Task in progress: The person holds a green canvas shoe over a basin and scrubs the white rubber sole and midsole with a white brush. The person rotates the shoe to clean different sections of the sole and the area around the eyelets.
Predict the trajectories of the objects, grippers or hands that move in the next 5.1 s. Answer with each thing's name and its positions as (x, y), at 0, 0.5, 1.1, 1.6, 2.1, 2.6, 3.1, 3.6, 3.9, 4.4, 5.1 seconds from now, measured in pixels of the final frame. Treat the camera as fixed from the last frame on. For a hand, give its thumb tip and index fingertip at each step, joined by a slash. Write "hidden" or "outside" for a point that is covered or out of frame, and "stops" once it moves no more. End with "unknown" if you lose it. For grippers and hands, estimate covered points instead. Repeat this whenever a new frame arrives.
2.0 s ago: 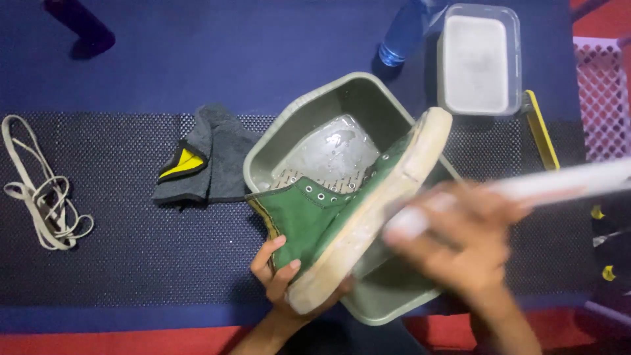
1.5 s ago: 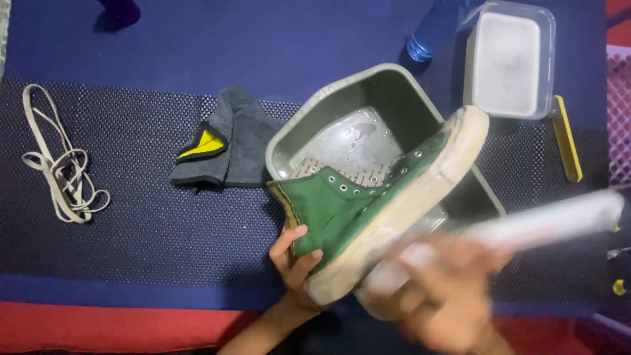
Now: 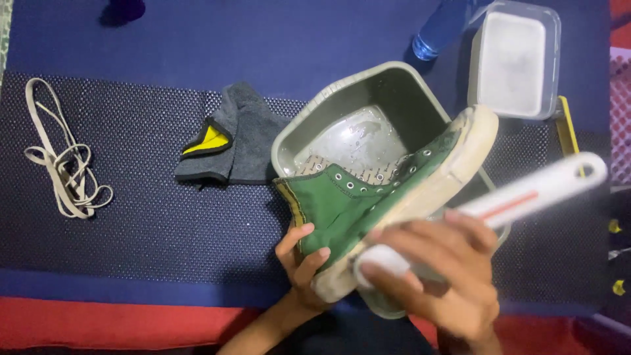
white brush with orange stripe: (481, 217) (522, 192) (544, 207) (581, 183) (604, 122) (610, 65) (566, 54) (582, 85) (599, 77) (629, 83) (630, 139)
left hand: (361, 264)/(357, 253) (350, 257)/(327, 252) (368, 258)/(342, 261) (369, 264)/(344, 263) (367, 259)/(351, 264) (372, 266)/(352, 266) (352, 263)/(340, 268) (365, 256)/(354, 265) (366, 252)/(362, 270) (370, 254)/(353, 269) (368, 253)/(348, 263)
right hand: (371, 296)/(362, 275) (398, 246)/(387, 243) (421, 225)/(410, 225) (451, 203)/(437, 199) (486, 158)/(465, 161) (529, 126)/(492, 123) (485, 108)/(486, 90) (514, 109)/(531, 94) (514, 126)/(529, 120) (548, 143)/(525, 140) (493, 181)/(484, 195)

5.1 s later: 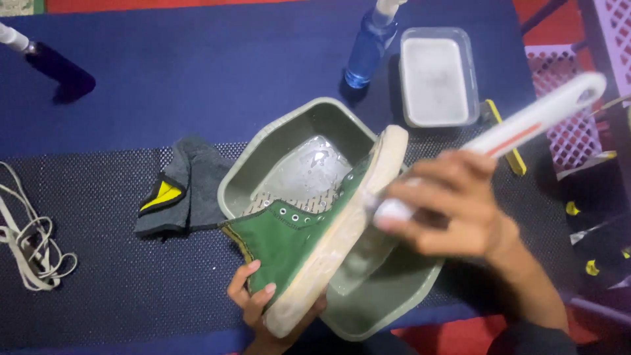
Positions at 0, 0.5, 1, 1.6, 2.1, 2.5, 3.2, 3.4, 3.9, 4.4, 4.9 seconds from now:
white brush with orange stripe: (485, 148) (482, 178) (487, 142) (474, 95) (462, 103) (464, 113) (461, 114) (455, 118) (479, 117) (491, 155) (482, 179)
left hand: (319, 281)/(291, 297) (324, 287)/(298, 303) (320, 284)/(290, 301) (325, 284)/(272, 291) (327, 286)/(272, 294) (326, 284)/(272, 292) (325, 284)/(272, 290) (326, 285)/(276, 303) (324, 286)/(271, 290) (319, 283)/(291, 298) (315, 276)/(301, 294)
right hand: (394, 200)/(389, 213) (374, 227)/(388, 241) (397, 188)/(397, 190) (428, 131)/(417, 130) (421, 127)/(417, 119) (416, 138)/(417, 129) (422, 128)/(418, 116) (414, 132)/(418, 116) (437, 184)/(410, 152) (390, 207)/(397, 198) (376, 235)/(376, 236)

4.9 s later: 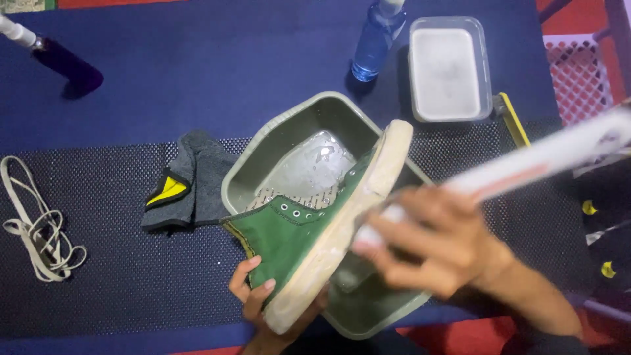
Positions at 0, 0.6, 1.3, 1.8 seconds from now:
white brush with orange stripe: (493, 177) (485, 164) (508, 139) (504, 112)
left hand: (318, 273)/(302, 292) (325, 283)/(296, 299) (321, 275)/(305, 297) (324, 275)/(292, 293)
right hand: (379, 235)/(379, 236) (387, 223)/(380, 225) (403, 191)/(396, 195) (420, 176)/(403, 172)

